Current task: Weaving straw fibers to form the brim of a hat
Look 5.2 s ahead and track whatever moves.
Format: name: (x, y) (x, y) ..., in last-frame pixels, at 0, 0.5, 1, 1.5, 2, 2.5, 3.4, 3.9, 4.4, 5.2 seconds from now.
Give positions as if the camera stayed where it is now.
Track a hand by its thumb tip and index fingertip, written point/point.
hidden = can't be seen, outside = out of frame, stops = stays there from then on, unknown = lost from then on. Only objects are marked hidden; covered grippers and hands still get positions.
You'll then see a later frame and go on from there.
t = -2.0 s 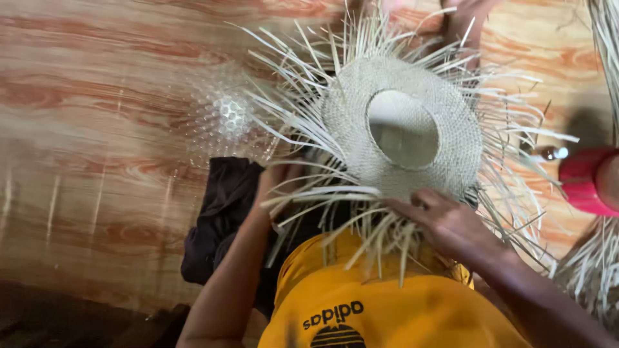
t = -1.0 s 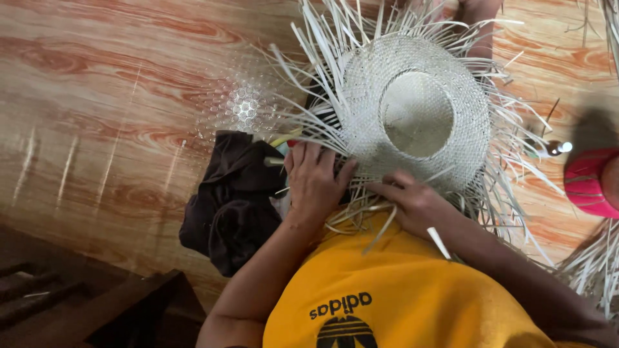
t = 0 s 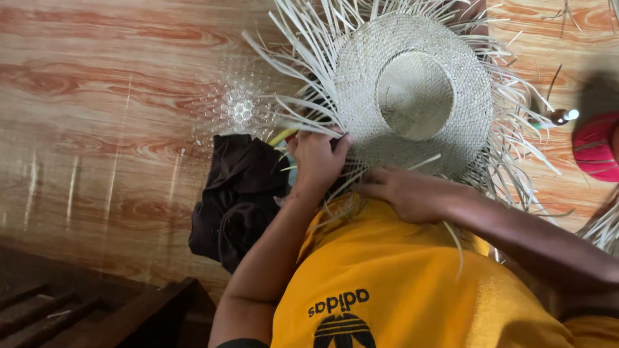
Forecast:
left hand: (349, 139)/(340, 133) (341, 139)/(334, 138) (339, 130)/(333, 138) (353, 136)/(329, 148) (338, 134)/(333, 155) (344, 136)/(337, 144) (317, 139)/(315, 133) (326, 135)/(324, 139) (323, 143)/(324, 146) (335, 145)/(333, 145)
right hand: (382, 196)/(356, 195) (353, 129)/(341, 118) (358, 146)/(355, 148) (347, 138)/(343, 138) (337, 138)/(339, 142) (350, 137)/(353, 138) (350, 144)/(346, 132) (341, 135)/(340, 130) (323, 132)/(325, 130) (355, 153)/(346, 150)

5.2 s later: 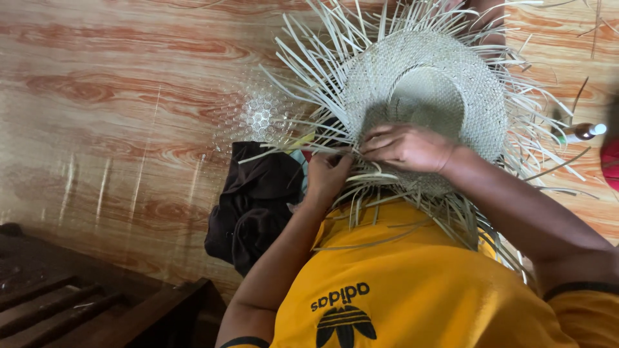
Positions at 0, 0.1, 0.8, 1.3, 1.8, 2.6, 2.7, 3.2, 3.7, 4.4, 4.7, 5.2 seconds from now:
left hand: (352, 155)/(350, 154) (350, 148)/(347, 166) (353, 150)/(353, 157) (354, 153)/(351, 154) (351, 148)/(353, 149) (354, 155)/(346, 169) (353, 157)/(344, 169) (351, 160)/(345, 165) (352, 154)/(347, 162) (357, 163)/(347, 160) (265, 152)/(264, 137) (344, 151)/(338, 149)
right hand: (371, 162)/(362, 159) (370, 165)/(361, 159) (341, 140)/(337, 138) (356, 151)/(355, 141) (371, 161)/(367, 159) (351, 150)/(352, 154) (350, 149)/(351, 152) (354, 152)/(355, 155) (353, 154)/(357, 153) (379, 121)/(366, 109) (374, 158)/(369, 142) (382, 108)/(377, 101)

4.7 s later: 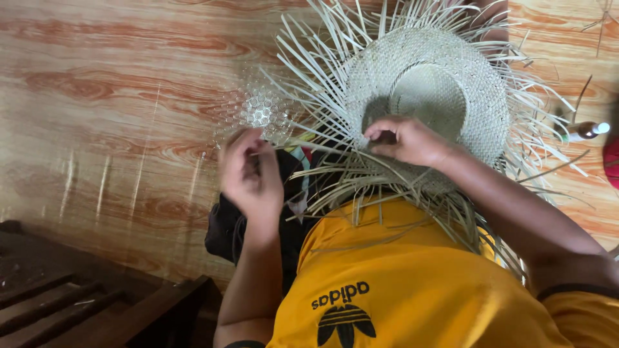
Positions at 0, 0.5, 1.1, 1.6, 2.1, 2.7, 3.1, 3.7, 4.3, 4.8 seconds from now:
left hand: (264, 147)/(264, 131) (343, 147)/(337, 145) (348, 155)/(350, 150) (350, 152)/(351, 148) (351, 156)/(349, 150) (353, 153)/(349, 151) (355, 149)/(351, 149) (353, 151)/(351, 151) (353, 153)/(353, 155) (359, 154)/(357, 160)
right hand: (374, 154)/(369, 138) (381, 103)/(376, 96) (357, 157)/(348, 152) (392, 133)/(379, 118) (353, 152)/(348, 151) (351, 153)/(352, 142) (365, 156)/(369, 158) (350, 145)/(346, 139) (357, 154)/(355, 141) (364, 157)/(360, 158)

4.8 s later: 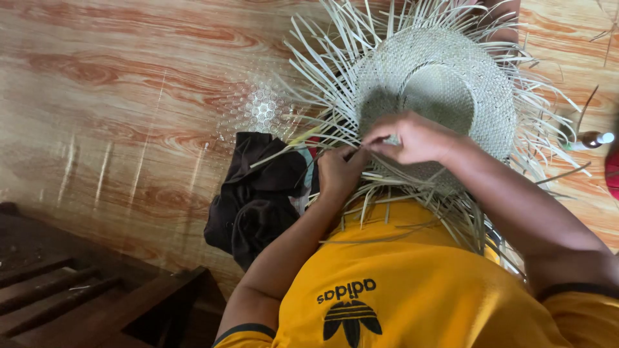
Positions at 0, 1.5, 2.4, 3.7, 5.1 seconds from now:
left hand: (365, 151)/(363, 157) (349, 145)/(352, 156) (350, 152)/(349, 155) (357, 149)/(354, 154) (358, 145)/(354, 144)
right hand: (371, 153)/(368, 154) (369, 160)/(370, 141) (363, 150)/(356, 144) (339, 145)/(342, 139) (357, 144)/(352, 140)

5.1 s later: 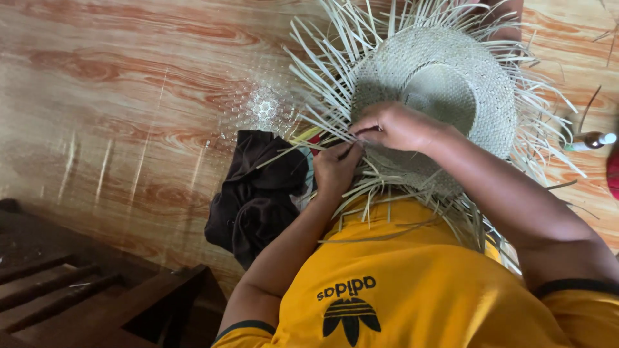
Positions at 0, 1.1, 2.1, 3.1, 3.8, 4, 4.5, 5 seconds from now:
right hand: (360, 142)/(354, 137) (381, 156)/(374, 157) (396, 117)/(375, 134) (363, 160)/(364, 161) (361, 135)/(362, 130) (363, 135)/(365, 129) (384, 156)/(375, 142) (365, 146)/(365, 147)

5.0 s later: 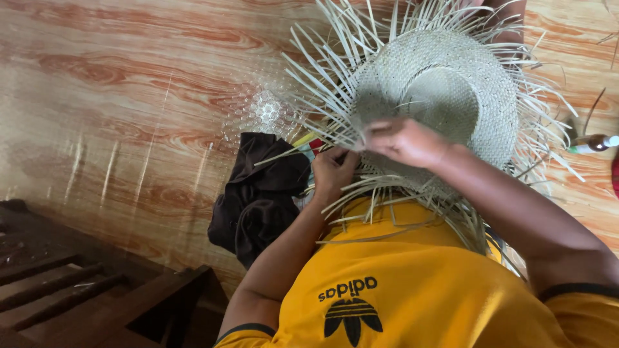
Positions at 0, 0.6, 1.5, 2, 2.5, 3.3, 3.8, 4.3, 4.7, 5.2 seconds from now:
woven straw hat with loose fringe: (438, 107) (440, 108) (438, 107) (440, 108) (438, 108) (435, 107) (437, 109) (437, 109) (438, 112) (454, 117)
left hand: (356, 151)/(357, 152) (352, 151)/(353, 153) (357, 150)/(356, 151) (359, 143)/(358, 141) (355, 141)/(358, 142) (356, 140)/(353, 143) (365, 141)/(355, 144) (356, 142)/(354, 145) (361, 141)/(355, 145) (374, 148)/(363, 138)
right hand: (368, 149)/(367, 150) (350, 152)/(359, 146) (343, 141)/(345, 138) (356, 144)/(357, 137) (368, 149)/(364, 147) (354, 134)/(352, 130) (370, 148)/(367, 148) (358, 140)/(359, 143) (366, 146)/(367, 144) (373, 160)/(375, 148)

